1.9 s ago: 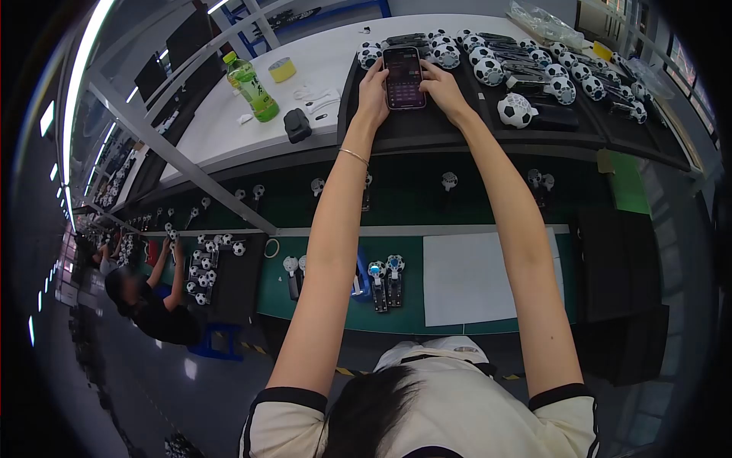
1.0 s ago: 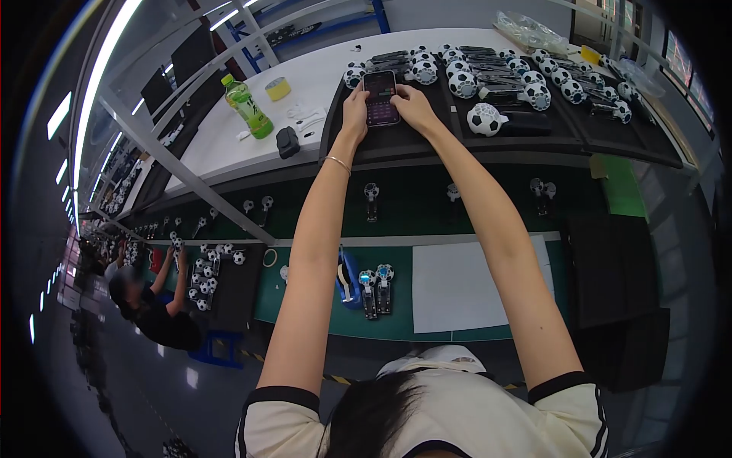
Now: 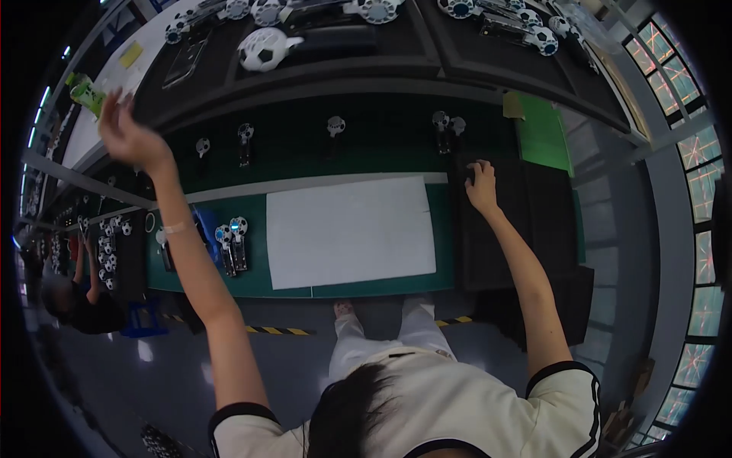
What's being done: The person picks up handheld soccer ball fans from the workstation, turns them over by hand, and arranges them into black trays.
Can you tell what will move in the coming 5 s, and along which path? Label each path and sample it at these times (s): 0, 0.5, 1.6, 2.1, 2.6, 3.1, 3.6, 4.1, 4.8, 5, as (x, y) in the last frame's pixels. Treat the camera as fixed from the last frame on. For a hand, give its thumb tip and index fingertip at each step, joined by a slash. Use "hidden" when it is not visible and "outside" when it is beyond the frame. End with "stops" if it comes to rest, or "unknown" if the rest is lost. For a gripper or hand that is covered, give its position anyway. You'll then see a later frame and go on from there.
soccer ball fan: (441, 129) hidden (490, 206) (511, 253) (559, 240) (584, 212) (561, 175) stops
soccer ball fan: (457, 132) hidden (537, 208) (551, 248) (583, 238) (598, 221) (545, 196) (549, 187) (555, 184) (555, 184)
left hand: (119, 106)/(114, 95) (432, 151)/(425, 142) (514, 209)/(528, 205) (529, 283)/(550, 278) (582, 275)/(569, 243) (593, 203)/(595, 210) (561, 177)/(555, 169) (514, 163)/(511, 161) (385, 166)/(380, 156) (351, 170)/(347, 162)
right hand: (470, 182)/(470, 167) (452, 150)/(459, 142) (572, 210)/(551, 200) (585, 272)/(564, 269) (609, 275)/(607, 243) (613, 223)/(604, 212) (556, 197)/(557, 190) (558, 190)/(558, 179) (445, 141)/(442, 137) (424, 144)/(426, 143)

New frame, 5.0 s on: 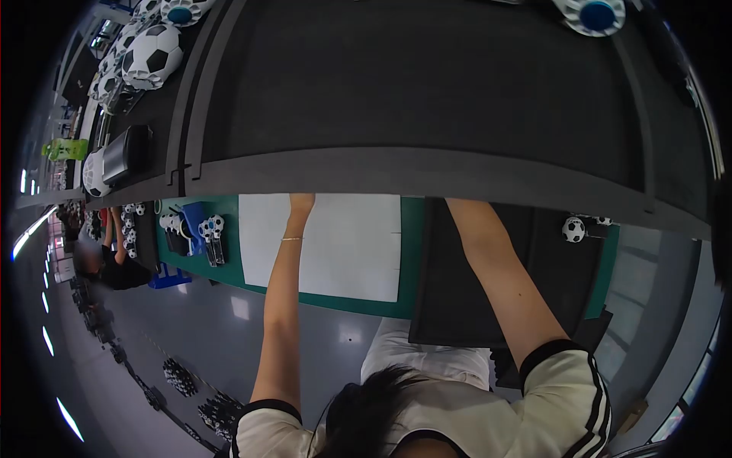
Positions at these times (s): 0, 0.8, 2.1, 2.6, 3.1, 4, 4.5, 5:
soccer ball fan: hidden (411, 199) (575, 293) (579, 254) (585, 247) stops
soccer ball fan: hidden (497, 220) (605, 295) (560, 309) (571, 267) stops
soccer ball fan: hidden hidden (226, 143) (226, 143) (226, 143) (226, 143) (250, 155) (276, 168)
soccer ball fan: (216, 132) (216, 132) (216, 132) (216, 132) (216, 132) (349, 123) (375, 189) (409, 211)
left hand: (313, 175)/(311, 164) (384, 177)/(404, 167) (584, 307)/(595, 293) (578, 267)/(574, 247) (541, 257)/(548, 248) (303, 250)/(296, 238) (257, 167)/(248, 156) (274, 154)/(274, 145)
right hand: (416, 138)/(422, 135) (526, 201)/(486, 204) (626, 309)/(613, 287) (566, 322)/(571, 300) (583, 277)/(585, 261) (316, 144)/(337, 131) (349, 182)/(338, 189) (390, 203)/(361, 212)

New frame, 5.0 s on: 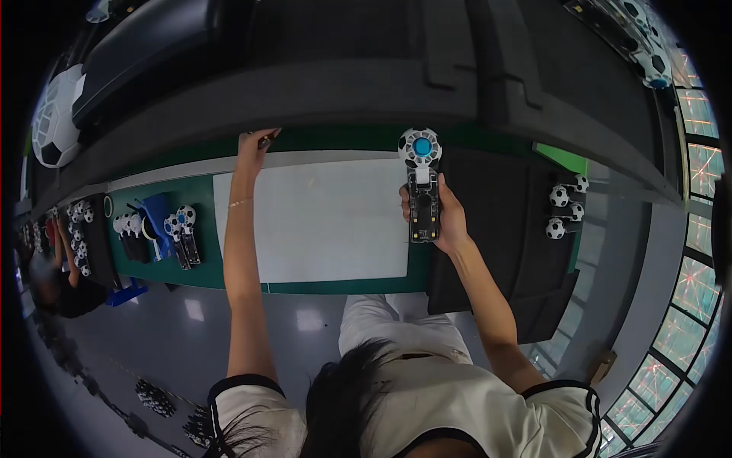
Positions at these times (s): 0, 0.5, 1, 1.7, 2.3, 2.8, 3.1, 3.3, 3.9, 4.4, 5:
soccer ball fan: (265, 141) (416, 203) (535, 275) (585, 270) (582, 285) (573, 267) (570, 238) stops
soccer ball fan: (422, 183) (525, 261) (588, 300) (613, 287) (615, 296) (589, 300) (559, 272) (553, 259) stops
soccer ball fan: hidden (138, 121) (138, 121) (138, 121) (138, 121) (138, 121) (138, 121) (138, 121) (138, 121) (138, 121) (175, 129)
soccer ball fan: (203, 90) (203, 90) (203, 90) (203, 90) (203, 90) (203, 90) (203, 90) (203, 90) (203, 90) (203, 90) (337, 131)
left hand: (264, 124)/(262, 115) (385, 206)/(419, 192) (517, 278)/(534, 263) (588, 286)/(579, 259) (585, 293)/(591, 279) (573, 280)/(581, 260) (570, 251)/(572, 236) (565, 242)/(571, 235) (428, 260)/(422, 247) (266, 233)/(252, 220) (197, 150)/(189, 141)
right hand: (443, 173)/(410, 184) (510, 225)/(478, 229) (576, 269)/(555, 272) (603, 278)/(596, 258) (608, 282)/(598, 283) (577, 305)/(585, 286) (552, 272)/(556, 261) (550, 261)/(554, 251) (556, 265)/(557, 255) (335, 154)/(332, 146) (334, 108)/(330, 113)

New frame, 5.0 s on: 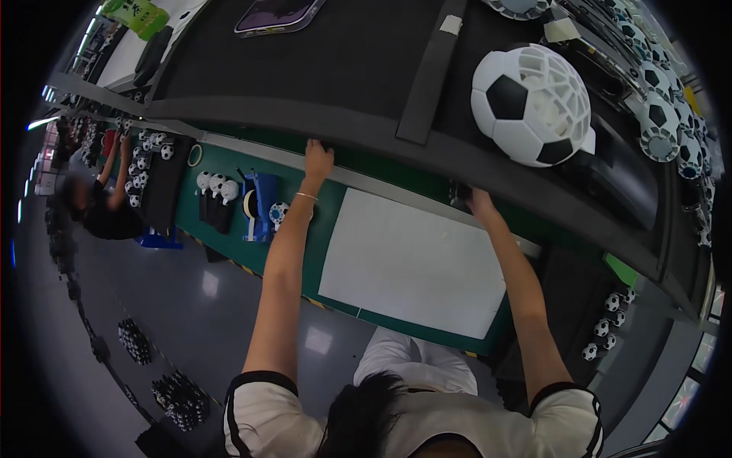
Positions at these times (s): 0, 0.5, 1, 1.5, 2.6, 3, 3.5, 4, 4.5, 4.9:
soccer ball fan: (398, 165) (474, 229) (552, 309) (605, 392) (634, 380) (623, 385) (594, 365) stops
soccer ball fan: (460, 192) (509, 276) (574, 314) (612, 362) (633, 374) (627, 387) (579, 392) (581, 376) stops
left hand: (327, 152)/(321, 139) (385, 154)/(381, 141) (529, 295)/(554, 290) (592, 389)/(607, 382) (621, 397)/(629, 369) (620, 385)/(623, 387) (589, 376)/(591, 359) (579, 369)/(586, 362) (570, 368)/(573, 355) (519, 340)/(513, 331)
right hand: (474, 175)/(465, 176) (523, 279)/(503, 272) (591, 322)/(575, 315) (624, 383)/(615, 378) (627, 400)/(643, 371) (634, 393)/(630, 382) (578, 403)/(587, 388) (581, 380)/(589, 373) (590, 372)/(591, 365) (592, 370)/(591, 363)

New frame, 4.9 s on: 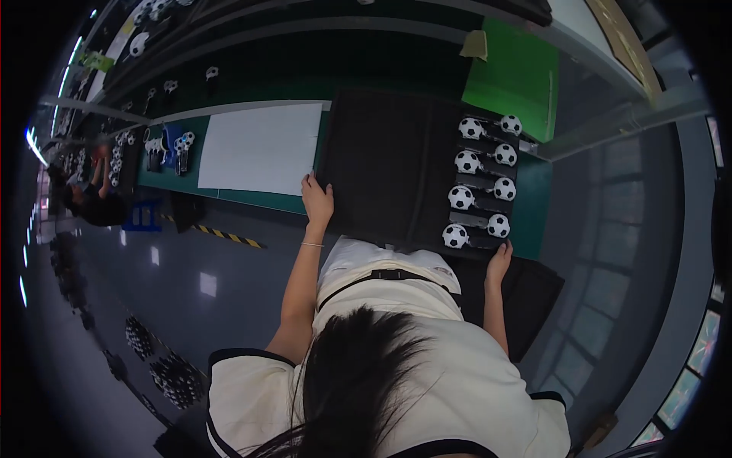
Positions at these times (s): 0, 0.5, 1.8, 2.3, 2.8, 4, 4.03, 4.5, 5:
soccer ball fan: hidden hidden hidden hidden (170, 111) (246, 106) (253, 106) (295, 114) (282, 119)
soccer ball fan: hidden hidden hidden (208, 122) (199, 110) (297, 116) (304, 116) (344, 126) (336, 128)
left hand: (330, 184)/(316, 173) (310, 180)/(310, 177) (187, 108)/(188, 105) (195, 105)/(195, 104) (165, 113)/(179, 108) (234, 103)/(262, 111) (240, 104)/(270, 111) (277, 108)/(315, 114) (267, 130)/(287, 111)
right hand: (504, 242)/(507, 238) (399, 136)/(407, 125) (228, 93)/(231, 84) (205, 114)/(214, 106) (195, 103)/(200, 107) (315, 103)/(280, 99) (324, 104)/(287, 99) (369, 114)/(325, 106) (332, 140)/(332, 123)

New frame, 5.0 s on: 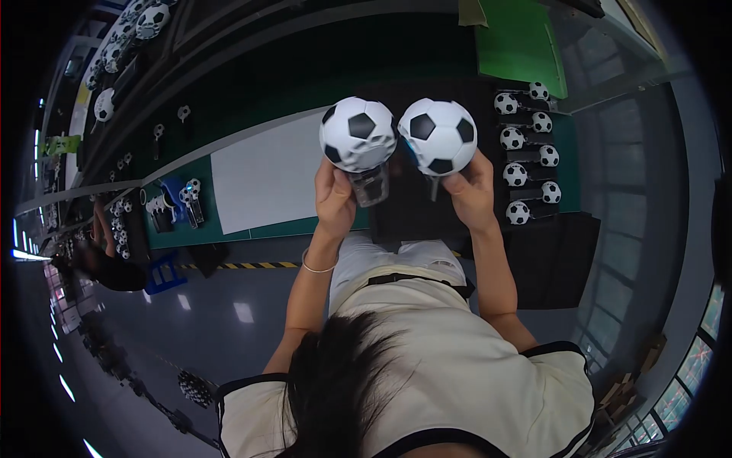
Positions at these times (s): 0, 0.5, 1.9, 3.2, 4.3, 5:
soccer ball fan: (361, 150) (392, 119) (419, 92) stops
soccer ball fan: (438, 151) (436, 156) (389, 110) (389, 110) hidden hidden
soccer ball fan: hidden hidden hidden (190, 159) (212, 175) (287, 162)
soccer ball fan: hidden hidden hidden (224, 142) (255, 169) (338, 158)
left hand: (346, 168)/(355, 136) (394, 125)/(387, 121) (175, 168)/(174, 162) (177, 170)/(192, 149) (194, 184)/(216, 164) (255, 170)/(301, 154)
right hand: (450, 170)/(429, 144) (434, 157)/(432, 156) (209, 127)/(211, 120) (237, 130)/(211, 151) (270, 160)/(244, 154) (365, 143)/(321, 148)

